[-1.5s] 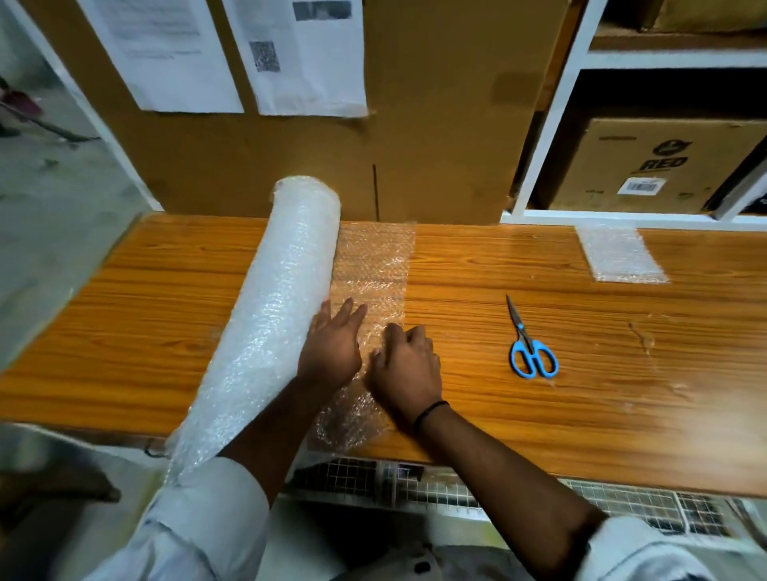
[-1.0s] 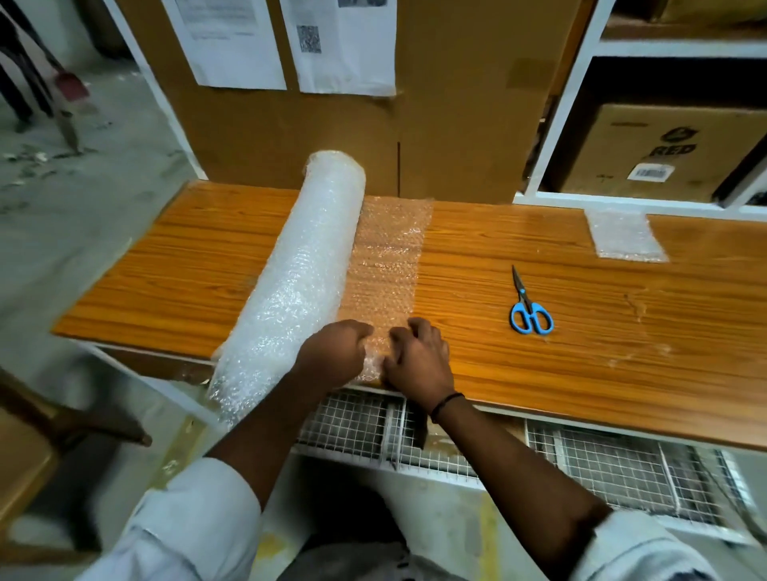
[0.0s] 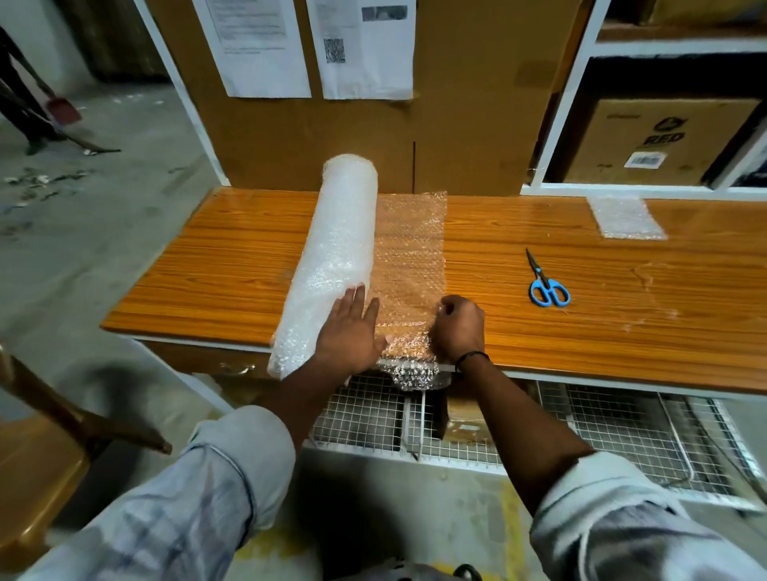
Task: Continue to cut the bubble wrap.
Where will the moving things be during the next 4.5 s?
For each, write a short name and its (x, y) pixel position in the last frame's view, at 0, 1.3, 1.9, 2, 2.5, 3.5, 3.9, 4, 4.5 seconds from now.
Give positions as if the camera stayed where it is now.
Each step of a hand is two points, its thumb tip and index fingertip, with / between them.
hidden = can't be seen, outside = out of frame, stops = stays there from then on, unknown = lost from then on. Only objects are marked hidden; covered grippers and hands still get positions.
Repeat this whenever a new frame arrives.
bubble wrap roll: (331, 261) (317, 262) (313, 259) (314, 260) (305, 272) stops
blue-handled scissors: (543, 281) (543, 281) (543, 281) (543, 281) (541, 280) (473, 335) (430, 411) (427, 416) (430, 432)
left hand: (390, 331)/(374, 292) (351, 304)/(345, 268) (360, 319)/(341, 280) (362, 320)/(348, 282) (411, 376)/(412, 323) (372, 372)/(399, 343) (400, 373)/(410, 352) stops
right hand: (450, 311)/(447, 303) (465, 320)/(474, 303) (424, 320)/(441, 292) (425, 321)/(440, 294) (530, 307)/(540, 305) (454, 357)/(466, 340) (413, 419)/(414, 417) (409, 418)/(407, 427) (415, 434)/(406, 435)

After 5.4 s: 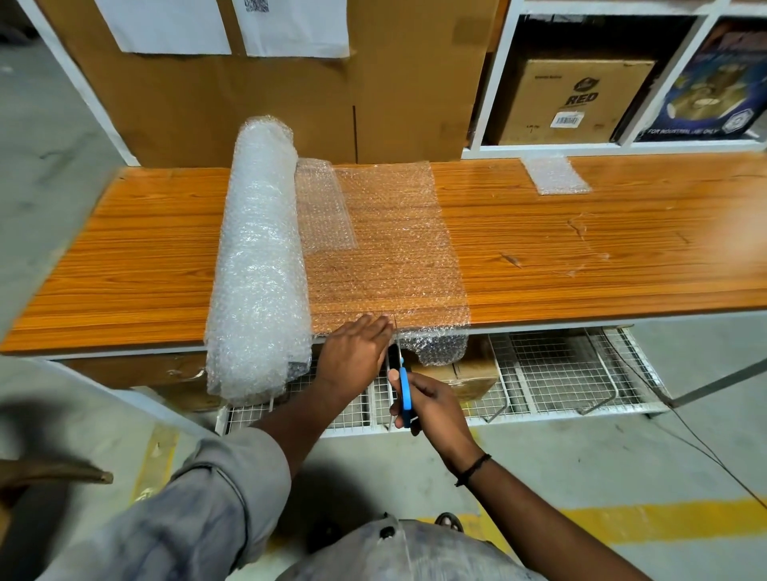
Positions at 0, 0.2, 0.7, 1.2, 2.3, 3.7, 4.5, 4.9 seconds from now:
blue-handled scissors: (403, 374) (407, 363) (406, 359) (403, 341) (400, 321) (393, 278) (387, 254) (386, 255)
left hand: (379, 348)/(385, 326) (381, 346)/(385, 326) (380, 346)/(387, 323) (374, 349)/(389, 320) (374, 349)/(388, 329) (375, 340)/(391, 324) (380, 333)/(387, 323) (367, 244)/(370, 236)
right hand: (390, 374)/(383, 386) (394, 366)/(390, 387) (394, 364)/(390, 380) (394, 343)/(391, 365) (404, 335)/(397, 348) (390, 285)/(388, 294) (394, 264)/(391, 271) (396, 266)/(391, 274)

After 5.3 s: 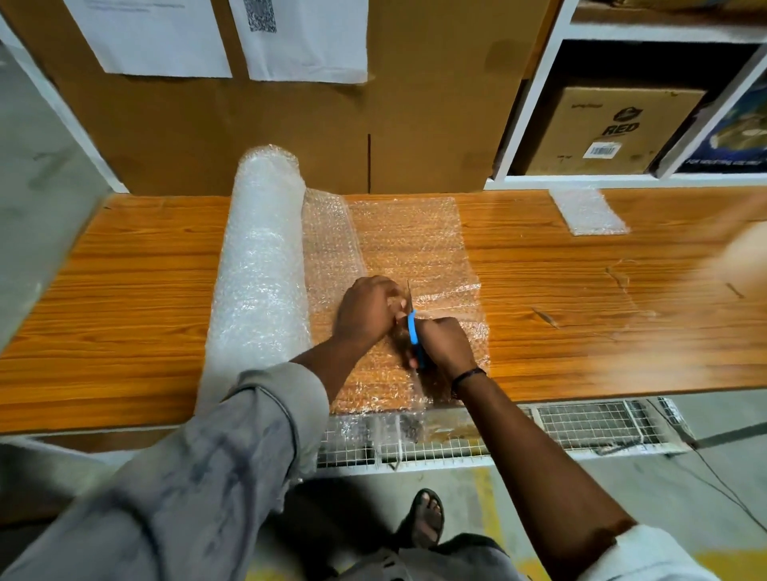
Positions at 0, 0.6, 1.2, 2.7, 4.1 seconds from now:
blue-handled scissors: (411, 317) (413, 305) (404, 295) (410, 259) (416, 237)
left hand: (396, 302)/(400, 292) (395, 301)/(395, 297) (389, 295)/(395, 289) (395, 291)/(395, 288) (390, 255)/(390, 247)
right hand: (410, 327)/(408, 346) (408, 304)/(411, 334) (406, 302)/(405, 323) (405, 262)/(405, 278) (412, 240)/(410, 255)

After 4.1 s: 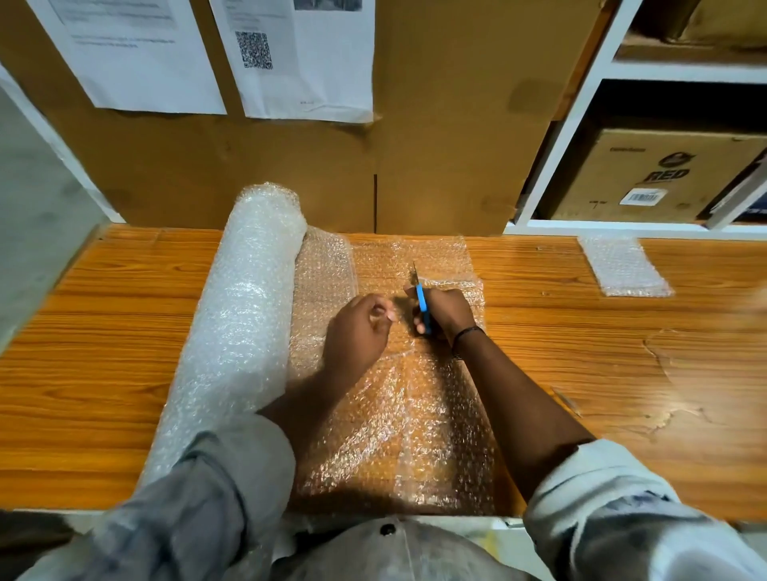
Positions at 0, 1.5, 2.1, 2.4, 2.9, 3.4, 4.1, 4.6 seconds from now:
blue-handled scissors: (419, 294) (415, 270) (424, 276) (417, 265) (415, 262) (416, 256) (490, 307) (521, 333)
left hand: (388, 315)/(388, 306) (391, 267)/(395, 256) (402, 263)/(403, 255) (396, 260)/(400, 255) (393, 255)/(396, 247) (395, 249)/(399, 245) (440, 320)/(441, 301) (477, 380)/(472, 339)
right hand: (415, 297)/(413, 312) (404, 268)/(409, 285) (412, 273)/(413, 291) (406, 258)/(406, 283) (411, 267)/(411, 283) (415, 263)/(416, 271) (489, 313)/(501, 316) (530, 341)/(538, 344)

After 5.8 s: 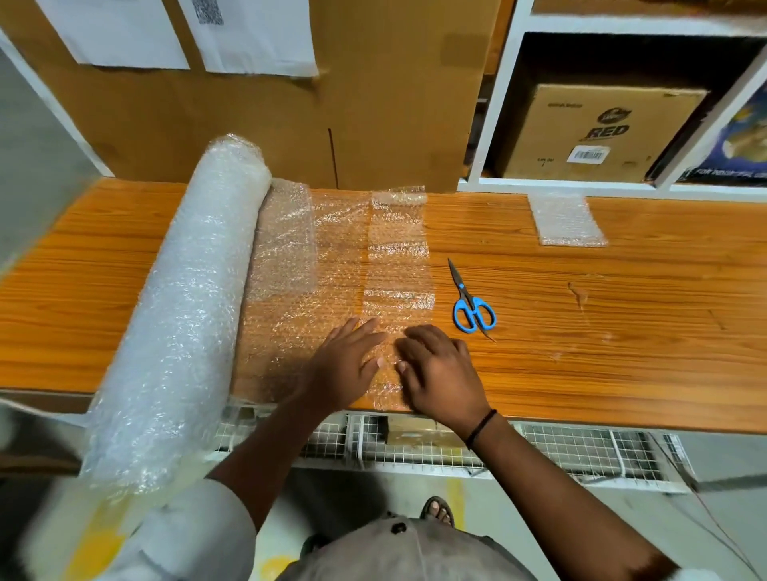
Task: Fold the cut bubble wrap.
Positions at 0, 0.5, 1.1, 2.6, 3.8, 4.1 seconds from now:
bubble wrap strip: (398, 300) (399, 301) (398, 287) (403, 275) stops
left hand: (379, 359)/(384, 332) (382, 363)/(387, 333) (383, 347)/(382, 358) (400, 336)/(393, 299) (397, 338)/(397, 328) (402, 308)/(401, 306)
right hand: (405, 366)/(403, 348) (398, 412)/(400, 386) (420, 340)/(421, 342) (408, 315)/(404, 297) (411, 334)/(415, 327) (415, 325)/(413, 317)

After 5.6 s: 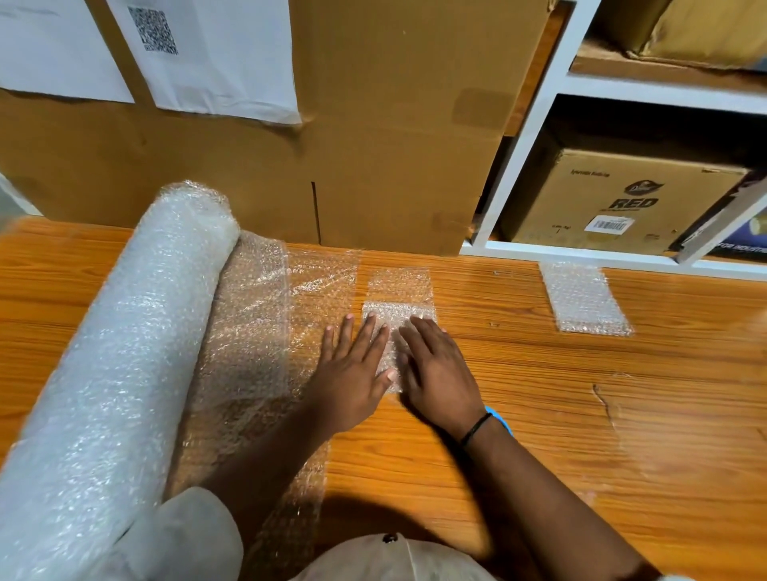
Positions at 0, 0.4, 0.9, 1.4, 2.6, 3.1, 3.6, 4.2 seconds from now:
bubble wrap strip: (399, 328) (400, 330) (406, 337) (417, 314) (419, 303) (416, 304) (419, 306) (421, 313)
left hand: (392, 369)/(384, 324) (381, 383)/(384, 371) (384, 319)/(382, 298) (394, 334)/(406, 301) (393, 343)/(389, 315) (386, 339)/(392, 320) (420, 339)/(403, 299) (398, 346)/(411, 326)
right hand: (407, 357)/(404, 334) (398, 401)/(400, 367) (420, 332)/(422, 325) (434, 300)/(441, 278) (406, 339)/(418, 325) (407, 337)/(410, 330) (435, 334)/(434, 315) (440, 299)/(444, 293)

